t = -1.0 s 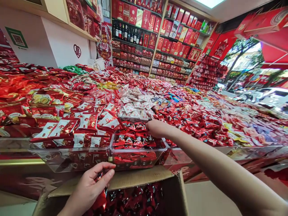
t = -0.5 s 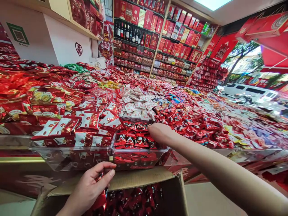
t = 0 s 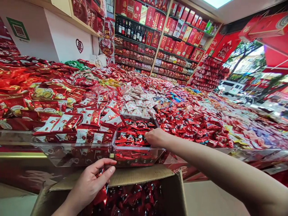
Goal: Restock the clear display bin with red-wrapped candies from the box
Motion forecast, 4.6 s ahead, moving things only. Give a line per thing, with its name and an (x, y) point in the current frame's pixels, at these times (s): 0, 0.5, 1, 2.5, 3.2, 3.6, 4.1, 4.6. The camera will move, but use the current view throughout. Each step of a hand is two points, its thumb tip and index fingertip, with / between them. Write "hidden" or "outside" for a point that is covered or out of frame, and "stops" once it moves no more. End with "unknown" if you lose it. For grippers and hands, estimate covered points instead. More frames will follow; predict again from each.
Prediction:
red-wrapped candy: (102, 193) (101, 193) (97, 174) (91, 183) stops
red-wrapped candy: hidden hidden (109, 186) (126, 139) (122, 140) hidden hidden hidden
left hand: (115, 168)/(116, 164) (115, 169)/(116, 164) (112, 166)/(113, 163) (100, 164)/(99, 163) (101, 167)/(101, 165) stops
right hand: (150, 142)/(148, 139) (150, 139)/(148, 140) (140, 158)/(142, 153) (132, 142)/(130, 142) (126, 146)/(124, 144) (125, 144)/(123, 142) (125, 144)/(124, 142) (126, 141)/(124, 140)

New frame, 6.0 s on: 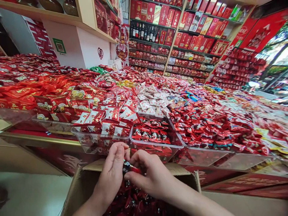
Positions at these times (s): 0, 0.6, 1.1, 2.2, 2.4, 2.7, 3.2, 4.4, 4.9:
red-wrapped candy: (130, 169) (137, 166) (141, 135) hidden hidden hidden hidden hidden hidden
left hand: (120, 148)/(128, 150) (130, 166)/(129, 162) (115, 157)/(115, 154) (115, 159)/(116, 156) (115, 159)/(117, 157) (115, 159)/(117, 156) (116, 159)/(117, 157) (111, 176)/(115, 169) (118, 205)/(129, 190)
right hand: (129, 181)/(132, 168) (142, 172)/(141, 161) (143, 138)/(140, 133) (135, 144)/(137, 143) (137, 143)/(135, 141) (143, 143)/(140, 141) (145, 142)/(142, 143) (152, 141)/(151, 140) (144, 203)/(140, 195)

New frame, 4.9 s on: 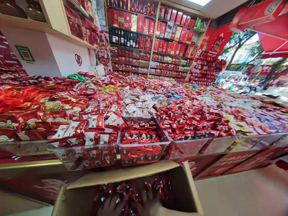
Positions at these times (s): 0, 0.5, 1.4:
handful of red-wrapped candies: hidden (119, 214) outside
left hand: outside/(126, 202) (121, 213)/(123, 214) (133, 196)/(133, 183)
right hand: (143, 210)/(138, 203) outside (142, 197)/(142, 179)

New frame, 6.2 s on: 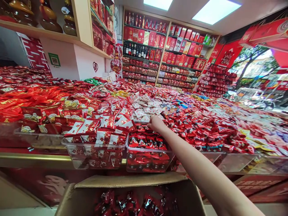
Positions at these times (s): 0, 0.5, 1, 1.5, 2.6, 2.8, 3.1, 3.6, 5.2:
handful of red-wrapped candies: hidden hidden (125, 182) (137, 172) (116, 172) (114, 172) (110, 172) (120, 173) hidden
red-wrapped candy: hidden hidden (139, 169) (148, 158) (152, 144) (157, 118) hidden hidden hidden
right hand: (148, 125)/(149, 124) (140, 128)/(141, 125) (141, 177)/(141, 169) (155, 157)/(154, 159) (160, 148)/(156, 146) (162, 122)/(160, 122) (156, 121)/(154, 122) (147, 136)/(144, 136) (160, 126)/(158, 126)

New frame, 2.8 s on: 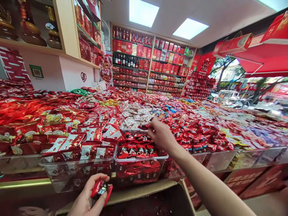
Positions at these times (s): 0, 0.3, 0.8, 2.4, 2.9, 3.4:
handful of red-wrapped candies: (102, 190) (97, 191) (108, 191) hidden hidden hidden
right hand: (150, 131)/(148, 131) (146, 129)/(144, 130) (135, 147)/(132, 147) (150, 133)/(149, 134) (134, 188)/(135, 186) (133, 210)/(133, 201)

